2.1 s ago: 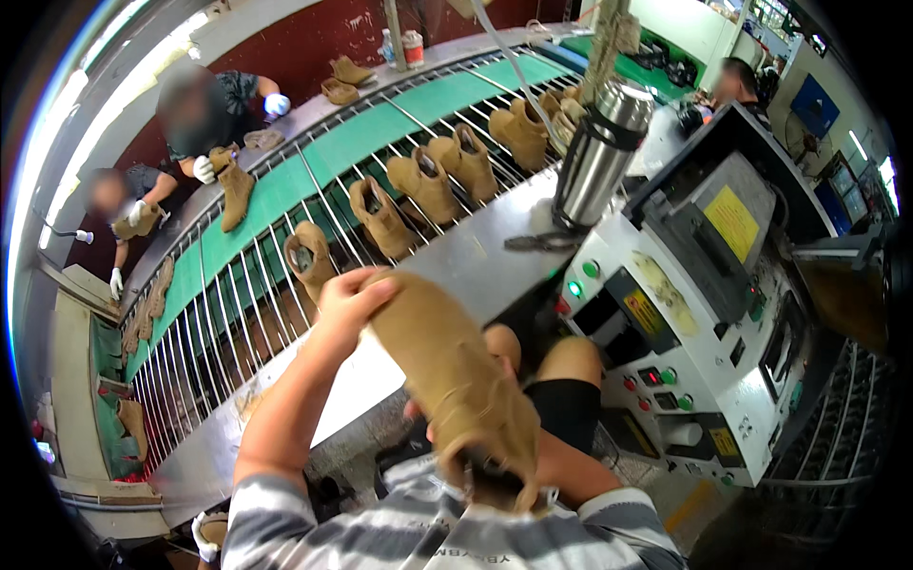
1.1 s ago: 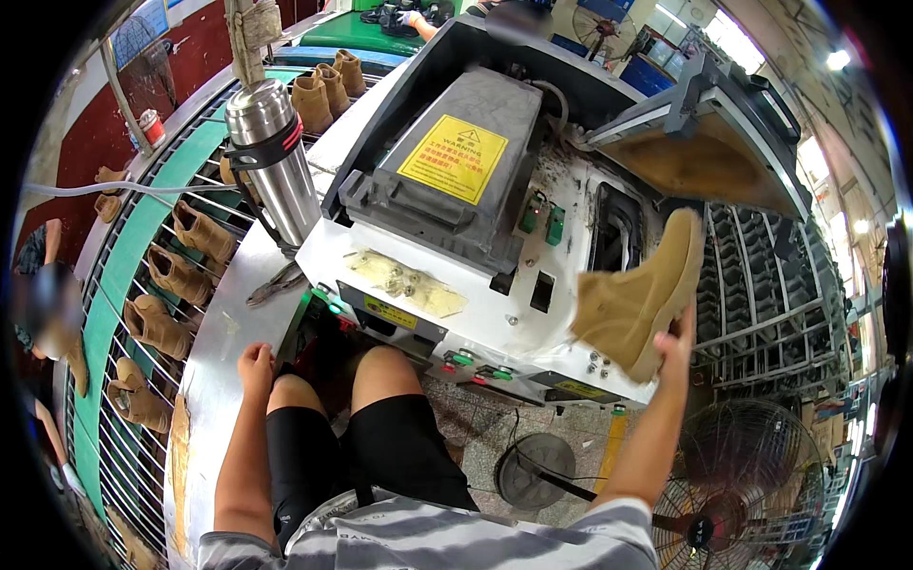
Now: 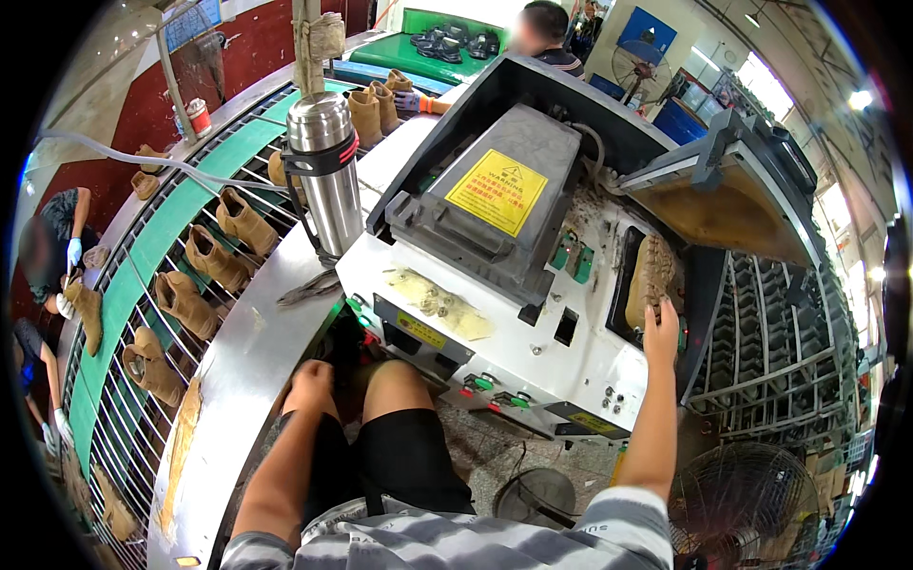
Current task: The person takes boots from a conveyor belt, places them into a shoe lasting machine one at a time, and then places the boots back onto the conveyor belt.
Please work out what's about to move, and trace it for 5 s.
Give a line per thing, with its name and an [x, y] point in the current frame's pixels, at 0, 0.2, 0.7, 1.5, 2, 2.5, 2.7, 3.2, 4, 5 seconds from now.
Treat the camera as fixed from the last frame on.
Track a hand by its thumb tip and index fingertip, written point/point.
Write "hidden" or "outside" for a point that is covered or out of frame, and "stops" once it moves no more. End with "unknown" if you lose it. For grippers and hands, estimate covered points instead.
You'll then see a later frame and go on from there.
tan suede boot: hidden hidden hidden [518, 199] [545, 236] [257, 353] [195, 406] [138, 391] [155, 377] [155, 377]
tan suede boot: [116, 506] [116, 506] [116, 506] [116, 506] [116, 506] [116, 506] [116, 506] [116, 506] [119, 490] [207, 465]
left hand: [324, 367]/[325, 370] [452, 415]/[454, 412] [442, 377]/[447, 375] [275, 371]/[274, 379] [275, 371]/[276, 378] [214, 400]/[237, 368] [178, 455]/[187, 424] [136, 398]/[133, 403] [124, 509]/[125, 521] [175, 461]/[172, 481]
right hand: [650, 310]/[666, 299] [657, 433]/[653, 431] [547, 442]/[545, 446] [507, 186]/[550, 158] [496, 273]/[550, 258] [273, 422]/[266, 389] [226, 431]/[224, 412] [228, 440]/[232, 432] [231, 436]/[236, 433] [259, 414]/[243, 433]

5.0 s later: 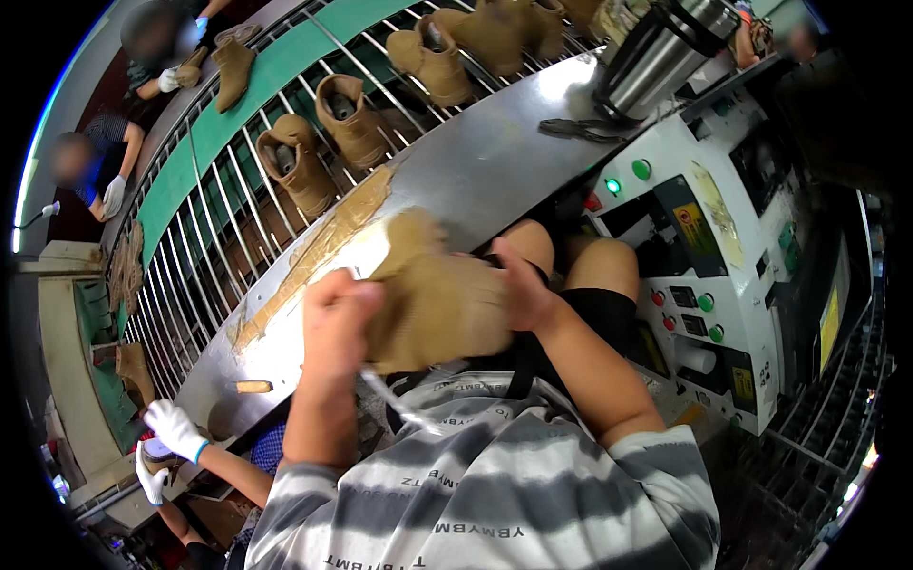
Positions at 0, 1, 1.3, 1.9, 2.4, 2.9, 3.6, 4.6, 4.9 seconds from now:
tan suede boot: hidden [840, 309] [840, 309] [840, 309] [840, 309] [832, 299] [832, 332] [283, 282] [229, 221]
tan suede boot: [432, 296] [747, 265] [791, 196] [767, 162] [775, 156] [773, 154] hidden hidden hidden
left hand: [370, 282]/[350, 316] [670, 237]/[661, 241] [514, 183]/[506, 193] [508, 188]/[501, 200] [502, 182]/[496, 192] [619, 180]/[634, 190] [413, 239]/[420, 252] [293, 318]/[303, 279] [245, 229]/[236, 222]
right hand: [495, 240]/[445, 256] [758, 304]/[761, 249] [804, 205]/[819, 190] [774, 142]/[784, 153] [771, 169]/[780, 169] [805, 304]/[821, 314] [802, 334]/[815, 354] [414, 313]/[402, 288] [394, 271]/[394, 257]

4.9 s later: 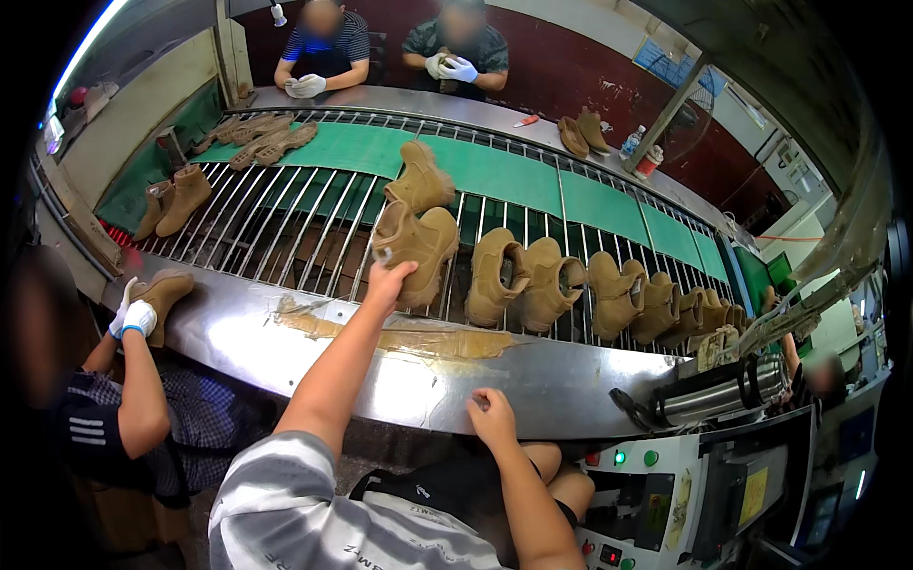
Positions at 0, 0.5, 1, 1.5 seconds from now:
tan suede boot: [417, 252] [443, 255] stops
tan suede boot: [419, 178] [419, 178] [426, 180] [373, 194]
left hand: [413, 268]/[407, 252] [413, 287]/[416, 269] [409, 200]/[407, 209] [361, 151]/[356, 158]
right hand: [470, 402]/[476, 393] [469, 373]/[473, 375] [465, 373]/[468, 375] [457, 368]/[462, 371]

